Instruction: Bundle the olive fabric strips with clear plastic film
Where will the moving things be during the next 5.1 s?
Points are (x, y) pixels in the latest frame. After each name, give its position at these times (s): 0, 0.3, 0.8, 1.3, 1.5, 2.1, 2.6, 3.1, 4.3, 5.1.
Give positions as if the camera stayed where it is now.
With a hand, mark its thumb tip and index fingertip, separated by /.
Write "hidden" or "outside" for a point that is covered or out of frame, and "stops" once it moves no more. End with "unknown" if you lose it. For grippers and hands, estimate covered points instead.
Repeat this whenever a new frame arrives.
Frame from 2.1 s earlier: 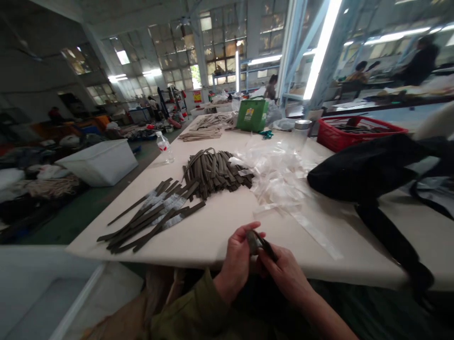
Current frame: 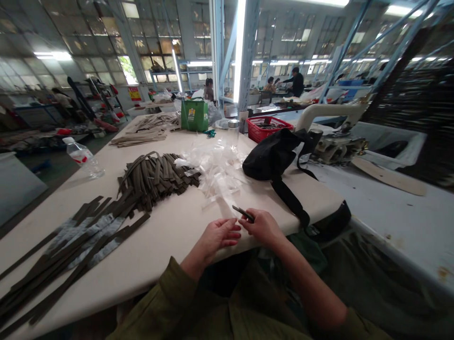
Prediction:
olive fabric strip: (248, 216) (243, 218) (231, 208) (229, 215) (252, 200) (267, 196) (219, 220) (214, 223) (207, 232) (190, 230)
clear plastic film sleeve: (230, 208) (226, 210) (217, 214) (207, 213) (206, 211) (190, 208) (192, 207) (194, 209) (203, 231) (177, 228)
clear plastic film sleeve: hidden hidden hidden hidden (230, 187) (246, 185) (244, 202) stops
left hand: (235, 220)/(238, 223) (228, 218)/(227, 220) (222, 226)/(221, 226) (217, 223)/(218, 230) (215, 223)/(215, 229) (192, 207)/(193, 210) (197, 208)/(197, 211) (200, 213)/(201, 215) (196, 220)/(199, 217) (180, 220)/(185, 213)
right hand: (242, 219)/(245, 224) (234, 218)/(238, 227) (218, 212)/(219, 215) (216, 220)/(219, 223) (240, 197)/(240, 202) (260, 190)/(259, 185) (218, 219)/(214, 198) (215, 221)/(210, 204) (212, 240)/(209, 248) (209, 234)/(207, 246)

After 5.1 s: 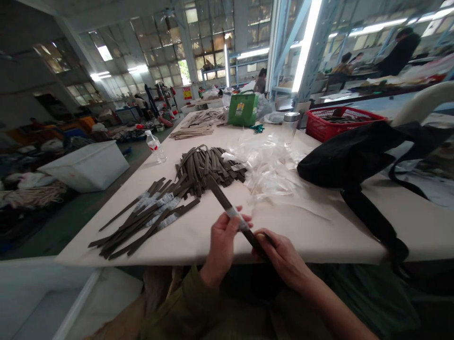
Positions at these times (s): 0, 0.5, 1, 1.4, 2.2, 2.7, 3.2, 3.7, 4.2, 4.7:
olive fabric strip: (241, 224) (160, 200) hidden hidden hidden hidden hidden hidden hidden hidden
olive fabric strip: hidden (338, 212) (320, 211) (290, 226) (275, 253) (269, 246) (258, 237) (258, 241) (258, 239) (254, 234)
clear plastic film sleeve: (238, 219) (164, 199) hidden hidden hidden hidden hidden hidden hidden hidden
clear plastic film sleeve: (311, 211) (311, 211) (286, 198) (265, 211) (250, 207) (258, 212) (245, 194) (258, 226) (259, 231) (250, 227)
left hand: (235, 212)/(237, 206) (175, 181)/(172, 181) (249, 225)/(249, 219) (278, 232)/(279, 232) (243, 209)/(244, 211) (252, 217)/(252, 219) (246, 215)/(248, 210) (244, 216)/(247, 215) (244, 220)/(248, 218) (254, 231)/(255, 223)
right hand: (260, 233)/(256, 244) (316, 207)/(314, 208) (290, 205)/(291, 212) (262, 212)/(258, 217) (262, 247)/(256, 258) (256, 243)/(251, 252) (259, 239)/(253, 252) (255, 241)/(252, 253) (253, 238)/(252, 251) (252, 235)/(252, 250)

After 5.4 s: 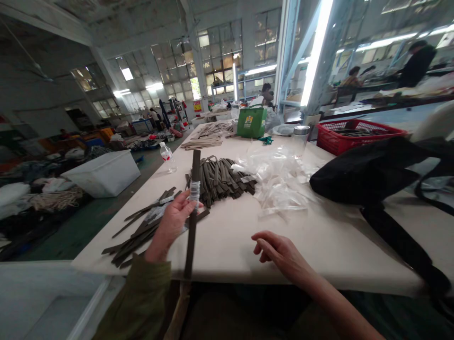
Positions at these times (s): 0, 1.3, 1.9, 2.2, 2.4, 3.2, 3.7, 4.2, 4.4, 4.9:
bunch of olive fabric strips: hidden (198, 181) (198, 181) (196, 174) (195, 170) (259, 201) (272, 195) (304, 236) (310, 263) (304, 270)
left hand: (197, 201)/(195, 191) (195, 179)/(192, 177) (209, 178)/(199, 176) unknown
right hand: (256, 238)/(251, 241) (261, 231)/(256, 232) (260, 232)/(255, 235) (260, 231)/(256, 234) (261, 230)/(256, 233) (261, 219)/(247, 202) (254, 198)/(251, 190) (301, 247)/(281, 247) (307, 278)/(289, 271) (301, 285)/(299, 285)

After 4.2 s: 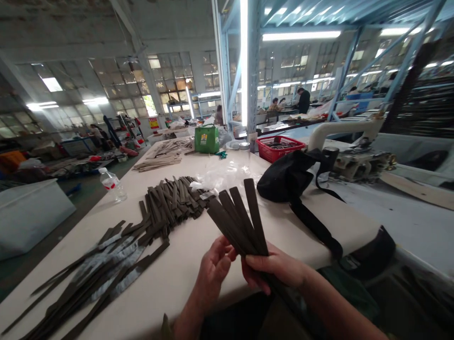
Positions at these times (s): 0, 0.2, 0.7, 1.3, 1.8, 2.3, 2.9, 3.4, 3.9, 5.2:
bunch of olive fabric strips: (252, 244) (261, 266) (260, 274) (282, 284) (295, 275) (252, 248) (229, 231) (221, 234) (221, 235) (260, 279)
olive fabric strip: hidden hidden hidden (259, 282) (275, 272) (237, 249) (215, 237) (209, 242) (208, 244) (237, 285)
clear plastic film sleeve: hidden hidden hidden hidden (227, 219) (217, 254) (215, 265) (212, 265) (218, 274) (189, 239)
left hand: (229, 255)/(237, 240) (235, 254)/(239, 265) (250, 263)/(248, 274) (232, 232)/(236, 237) (222, 224)/(222, 229) (203, 260)/(205, 267) (218, 277)/(216, 280) (210, 273)/(210, 264) (222, 287)/(226, 284) (198, 250)/(198, 255)
right hand: (246, 258)/(234, 261) (257, 285)/(246, 283) (257, 293)/(256, 293) (272, 302)/(271, 316) (281, 281)/(278, 294) (241, 254)/(231, 254) (216, 245)/(216, 243) (213, 252)/(214, 252) (216, 255)/(214, 255) (247, 299)/(251, 308)

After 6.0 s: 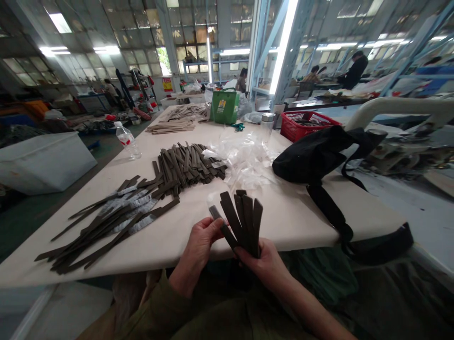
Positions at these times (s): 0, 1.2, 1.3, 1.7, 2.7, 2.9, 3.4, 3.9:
bunch of olive fabric strips: (248, 236) (251, 234) (252, 237) (251, 235) (247, 234) (247, 232) (250, 229) (251, 223)
olive fabric strip: (231, 239) (233, 229) (234, 235) (232, 234) (230, 234) (230, 232) (224, 225) (214, 223)
clear plastic film sleeve: (216, 208) (226, 215) (224, 216) (222, 217) (225, 225) (228, 228) (221, 221) (207, 211)
left hand: (221, 218)/(223, 220) (238, 231)/(240, 232) (231, 224)/(235, 224) (231, 222)/(234, 220) (222, 212)/(225, 214) (220, 214)/(224, 214) (225, 221)/(232, 221) (212, 217)/(220, 217)
right hand: (238, 250)/(240, 260) (241, 246)/(242, 253) (241, 247)/(243, 256) (237, 242)/(241, 252) (237, 243)/(241, 253) (235, 242)/(242, 251) (234, 240)/(235, 245) (234, 232)/(233, 235)

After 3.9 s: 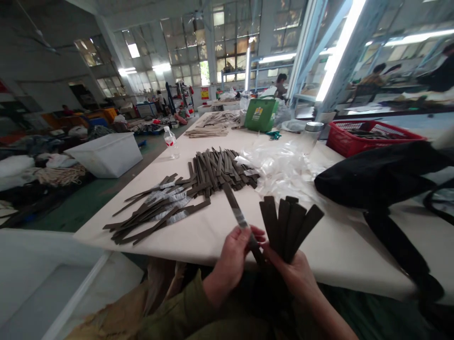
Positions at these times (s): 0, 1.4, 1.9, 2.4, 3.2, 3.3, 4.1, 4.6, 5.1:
bunch of olive fabric strips: (287, 241) hidden hidden (325, 243) (326, 242) (327, 240) (289, 218) (287, 204) (308, 240)
olive fabric strip: (246, 231) (148, 190) hidden hidden hidden hidden hidden hidden hidden
clear plastic film sleeve: (240, 218) (155, 184) hidden hidden hidden hidden hidden hidden hidden
clear plastic film sleeve: hidden hidden hidden hidden (267, 186) (265, 188) (264, 210) (266, 211) (259, 201)
left hand: (245, 225)/(252, 227) (165, 177)/(163, 174) (159, 186)/(160, 187) (173, 164)/(169, 167) (262, 193)/(263, 195) (259, 189)/(258, 192) (258, 222)/(252, 224) (265, 224)/(264, 229) (253, 200)/(247, 203)

